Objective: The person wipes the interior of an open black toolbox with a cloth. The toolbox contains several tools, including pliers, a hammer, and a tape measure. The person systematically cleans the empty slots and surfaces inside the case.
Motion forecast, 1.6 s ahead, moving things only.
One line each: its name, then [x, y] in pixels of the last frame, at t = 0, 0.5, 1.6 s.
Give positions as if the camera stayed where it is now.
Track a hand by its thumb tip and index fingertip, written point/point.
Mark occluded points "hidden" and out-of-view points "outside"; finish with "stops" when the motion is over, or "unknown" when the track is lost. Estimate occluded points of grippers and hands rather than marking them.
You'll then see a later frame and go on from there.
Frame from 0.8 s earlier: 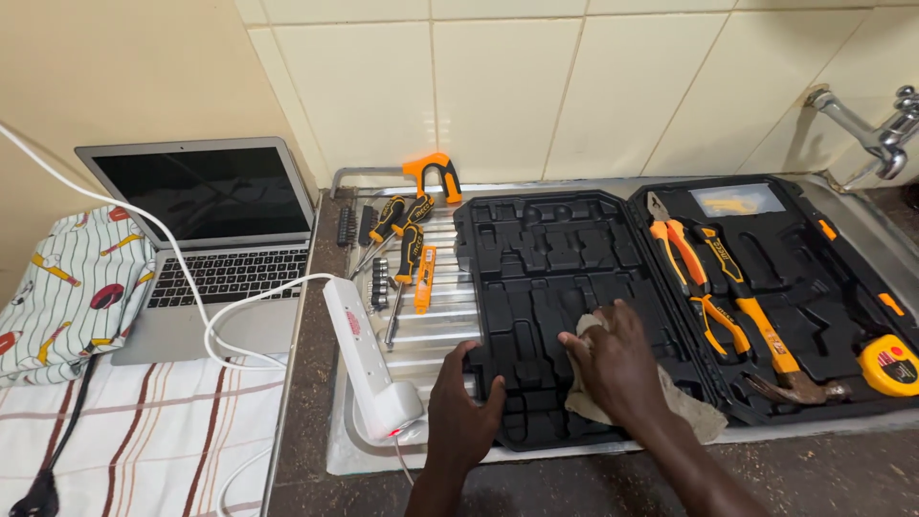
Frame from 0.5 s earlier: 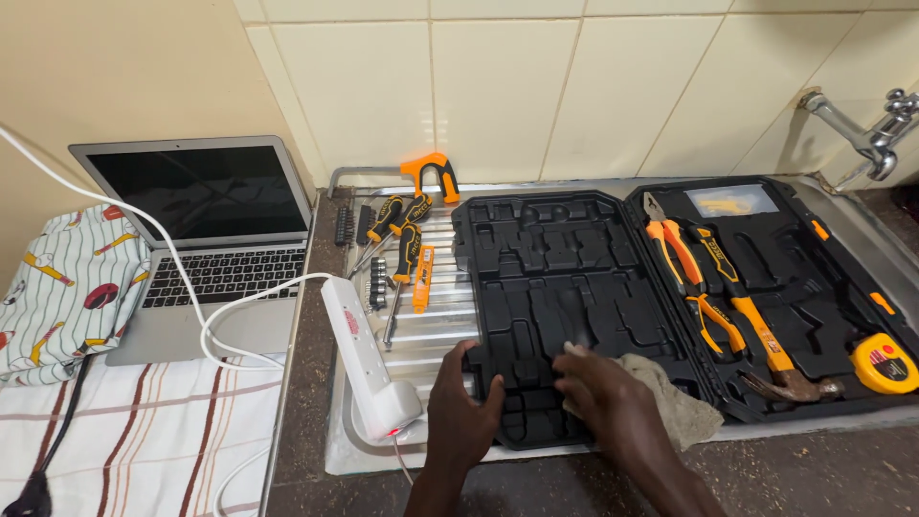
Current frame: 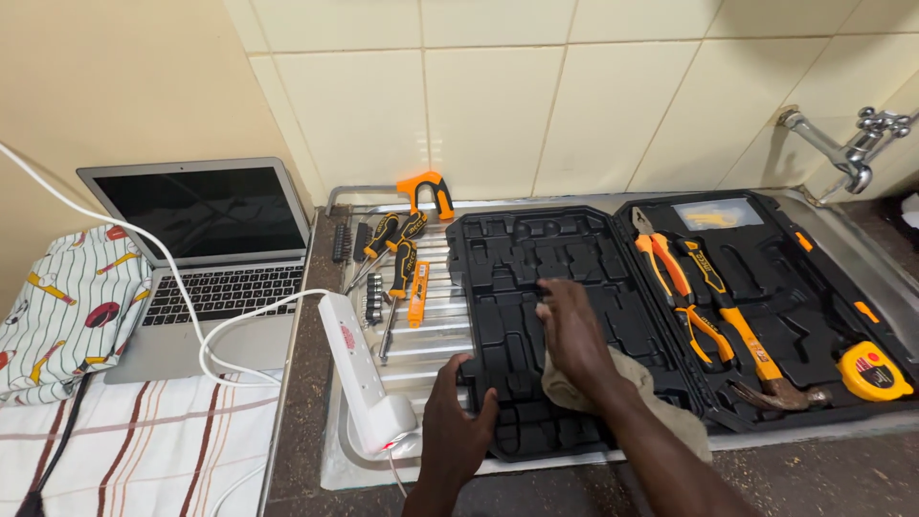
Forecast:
beige cleaning cloth: [626, 388] [639, 401] [595, 355]
right hand: [543, 306]/[538, 285] [560, 400]/[542, 353] [573, 329]/[560, 316]

